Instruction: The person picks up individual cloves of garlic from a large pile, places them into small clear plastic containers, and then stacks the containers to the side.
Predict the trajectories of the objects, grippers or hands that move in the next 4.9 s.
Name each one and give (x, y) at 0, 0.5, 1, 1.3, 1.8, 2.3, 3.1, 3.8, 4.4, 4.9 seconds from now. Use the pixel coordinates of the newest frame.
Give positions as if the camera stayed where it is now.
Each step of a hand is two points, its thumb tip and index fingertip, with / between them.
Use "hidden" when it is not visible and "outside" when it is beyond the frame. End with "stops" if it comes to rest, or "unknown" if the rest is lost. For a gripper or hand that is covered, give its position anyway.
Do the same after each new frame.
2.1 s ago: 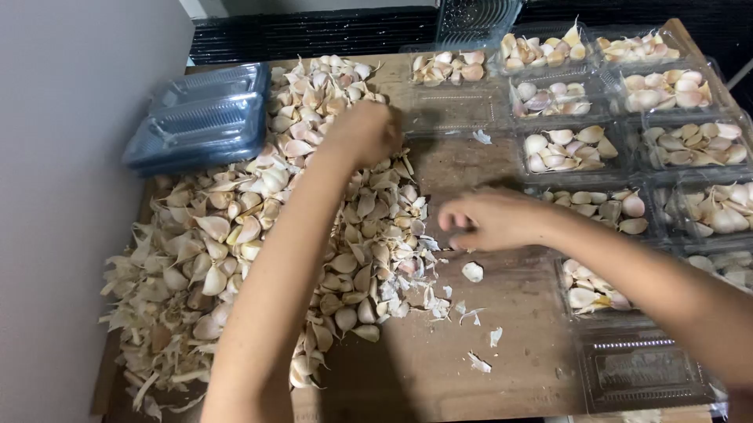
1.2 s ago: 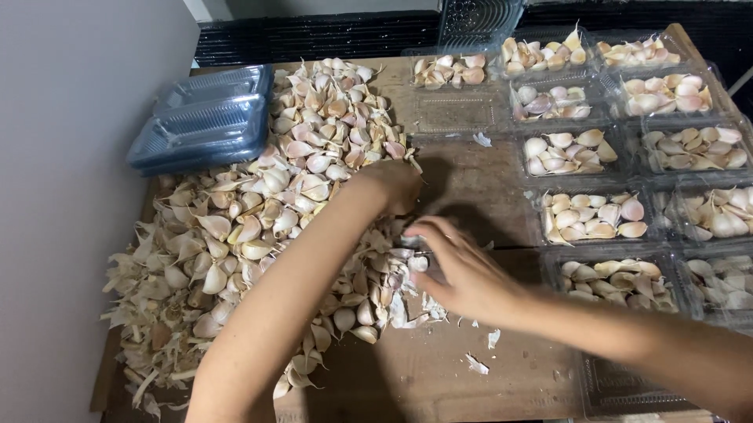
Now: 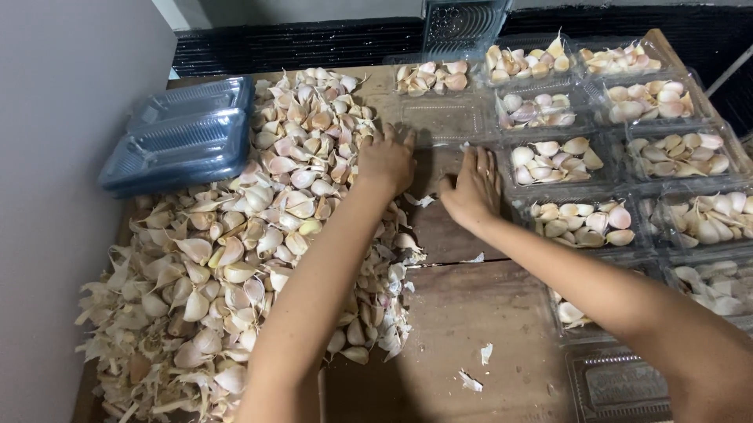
stack of bluish plastic containers: (179, 136) (179, 136) (179, 136) (179, 136) (179, 136) (175, 129) (207, 130) (300, 168) (276, 162) (277, 162)
left hand: (415, 165)/(412, 137) (406, 149)/(404, 144) (406, 147)/(414, 144) (400, 153)/(402, 155) (403, 145)/(403, 122) (256, 165)/(222, 149) (279, 137)/(266, 134) (365, 243)/(336, 221) (350, 229)/(322, 214) (331, 226)/(331, 218)
right hand: (439, 184)/(465, 151) (432, 180)/(462, 152) (427, 167)/(454, 145) (404, 224)/(416, 196) (402, 195)/(392, 192) (265, 163)/(247, 136) (300, 110)/(296, 113) (364, 210)/(357, 171) (343, 214)/(338, 213) (347, 220)/(337, 215)

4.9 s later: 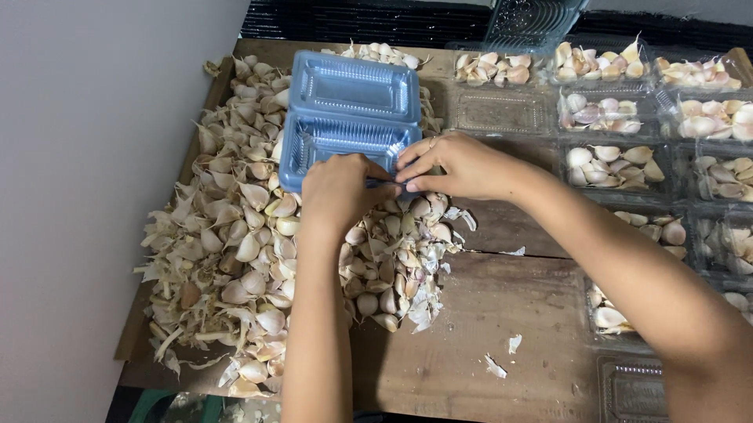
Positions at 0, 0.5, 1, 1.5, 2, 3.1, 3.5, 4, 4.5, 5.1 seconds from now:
stack of bluish plastic containers: (351, 122) (357, 123) (353, 124) (355, 123) (351, 124) (334, 120) (335, 121) (348, 131) stops
clear plastic clamshell container: hidden hidden hidden hidden hidden (335, 121) (336, 122) (341, 95) (353, 61) (359, 33)
left hand: (392, 193)/(391, 186) (380, 183)/(383, 185) (381, 197)/(379, 189) (382, 207)/(381, 189) (377, 208)/(378, 194) (360, 160)/(362, 163) (364, 181)/(361, 175) (330, 93)/(246, 29) (289, 126)/(270, 75) (288, 163)/(290, 110)
right hand: (412, 187)/(401, 182) (408, 199)/(395, 191) (400, 203)/(404, 199) (405, 203)/(402, 199) (396, 200)/(389, 187) (383, 170)/(388, 164) (391, 166)/(384, 167) (413, 86)/(402, 97) (444, 53)/(429, 56) (477, 41)/(463, 45)

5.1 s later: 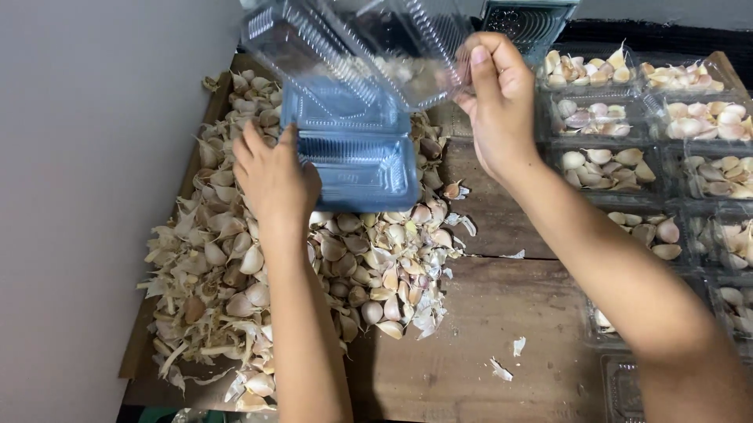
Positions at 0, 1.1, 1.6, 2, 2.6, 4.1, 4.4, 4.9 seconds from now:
stack of bluish plastic containers: (348, 141) (348, 141) (348, 141) (348, 141) (348, 141) (362, 140) (361, 141) (503, 117)
clear plastic clamshell container: (359, 49) (466, 112) (472, 152) (464, 146) (478, 154) (370, 138) (361, 137) (496, 115)
left hand: (289, 176)/(290, 124) (458, 136)/(451, 76) (472, 183)/(479, 88) (488, 180)/(471, 88) (477, 168)/(455, 78) (357, 198)/(328, 165) (318, 158)/(321, 154) (441, 172)/(451, 150)
right hand: (472, 55)/(458, 59) (465, 187)/(451, 157) (475, 206)/(443, 158) (481, 192)/(450, 152) (485, 191)/(456, 158) (420, 174)/(430, 131) (413, 177)/(416, 124) (555, 176)/(569, 101)

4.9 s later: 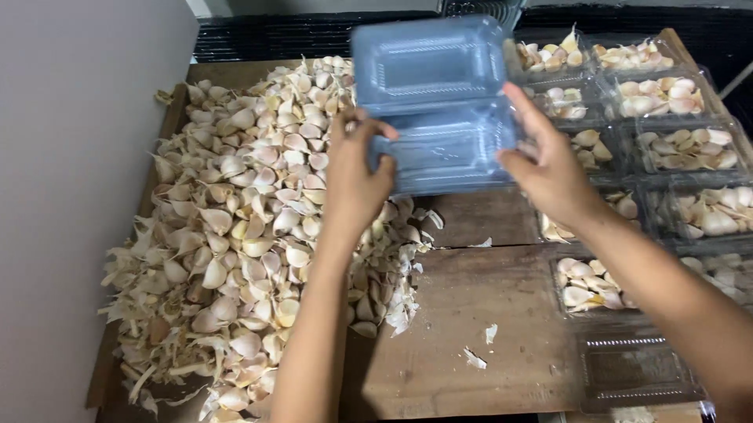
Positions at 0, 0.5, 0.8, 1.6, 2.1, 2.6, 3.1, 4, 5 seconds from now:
stack of bluish plastic containers: (435, 108) (471, 165) (465, 169) (462, 178) (463, 192) (464, 219) (468, 208) stops
clear plastic clamshell container: (435, 106) (470, 163) (464, 167) (461, 176) (462, 190) (463, 217) (468, 206) stops
left hand: (390, 167)/(397, 144) (433, 196)/(436, 178) (428, 196)/(427, 184) (424, 201)/(421, 189) (413, 216)/(417, 196) (408, 229)/(414, 214) (413, 225)/(411, 216) (285, 217)/(289, 191) (299, 229)/(291, 200)
right hand: (499, 162)/(503, 87) (522, 197)/(524, 138) (515, 199)/(507, 149) (515, 208)/(506, 164) (512, 217)/(497, 189) (510, 229)/(499, 209) (506, 212)/(501, 193) (335, 268)/(319, 231) (344, 239)/(335, 226)

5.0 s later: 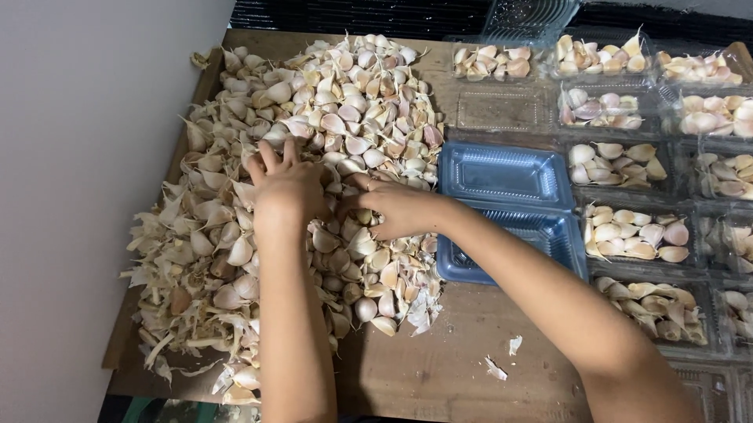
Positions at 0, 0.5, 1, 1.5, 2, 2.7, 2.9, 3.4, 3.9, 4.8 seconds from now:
cream garlic clove: hidden hidden (355, 191) (358, 175) (358, 160) (429, 154) (478, 154) (533, 182) (512, 226) (504, 241)
pinkish garlic clove: hidden hidden hidden hidden (334, 179) (424, 152) (460, 141) (509, 185) (462, 209) (460, 189)
left hand: (328, 216)/(322, 184) (317, 209)/(316, 192) (323, 204)/(322, 194) (328, 217)/(319, 197) (345, 212)/(331, 183) (412, 163)/(407, 156) (470, 159)/(464, 157) (514, 209)/(512, 185) (461, 235)/(470, 201) (467, 221)/(474, 191)
right hand: (375, 232)/(366, 217) (365, 216)/(347, 184) (358, 209)/(344, 182) (359, 194)/(351, 178) (355, 172)/(350, 157) (434, 116)/(411, 154) (492, 119)/(460, 138) (545, 178)/(526, 165) (503, 240)/(491, 236) (488, 195)/(481, 203)

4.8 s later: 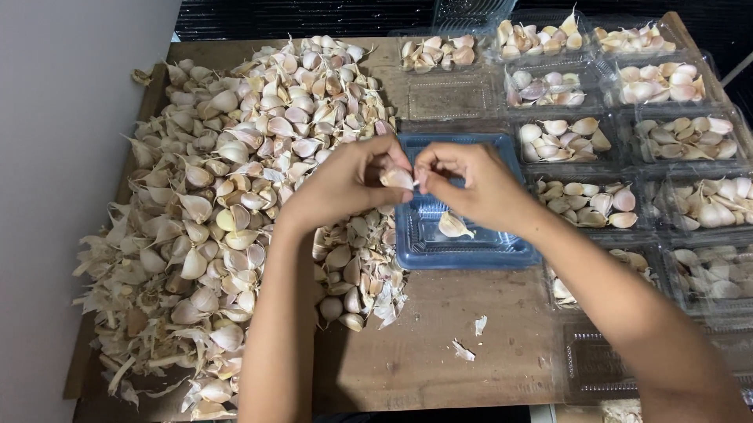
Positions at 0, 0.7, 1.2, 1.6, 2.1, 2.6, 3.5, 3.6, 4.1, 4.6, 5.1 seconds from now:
pinkish garlic clove: (398, 179) (348, 154) (358, 148) (360, 147) (353, 138) (355, 143) (347, 137) (355, 135) (360, 139) (368, 158) (309, 162)
left hand: (408, 209)/(412, 179) (360, 179)/(354, 148) (368, 168)/(369, 149) (371, 169)/(370, 150) (360, 160)/(353, 137) (354, 168)/(355, 142) (360, 155)/(347, 133) (370, 155)/(354, 132) (363, 146)/(362, 130) (362, 152)/(380, 141) (316, 149)/(340, 144)
right hand: (425, 182)/(418, 190) (396, 201)/(380, 202) (376, 156)/(365, 139) (378, 136)/(364, 141) (376, 141)/(364, 143) (373, 152)/(374, 164) (368, 148)/(356, 142) (377, 150)/(372, 154) (384, 148)/(392, 159) (391, 155)/(408, 163) (406, 171)/(408, 186)

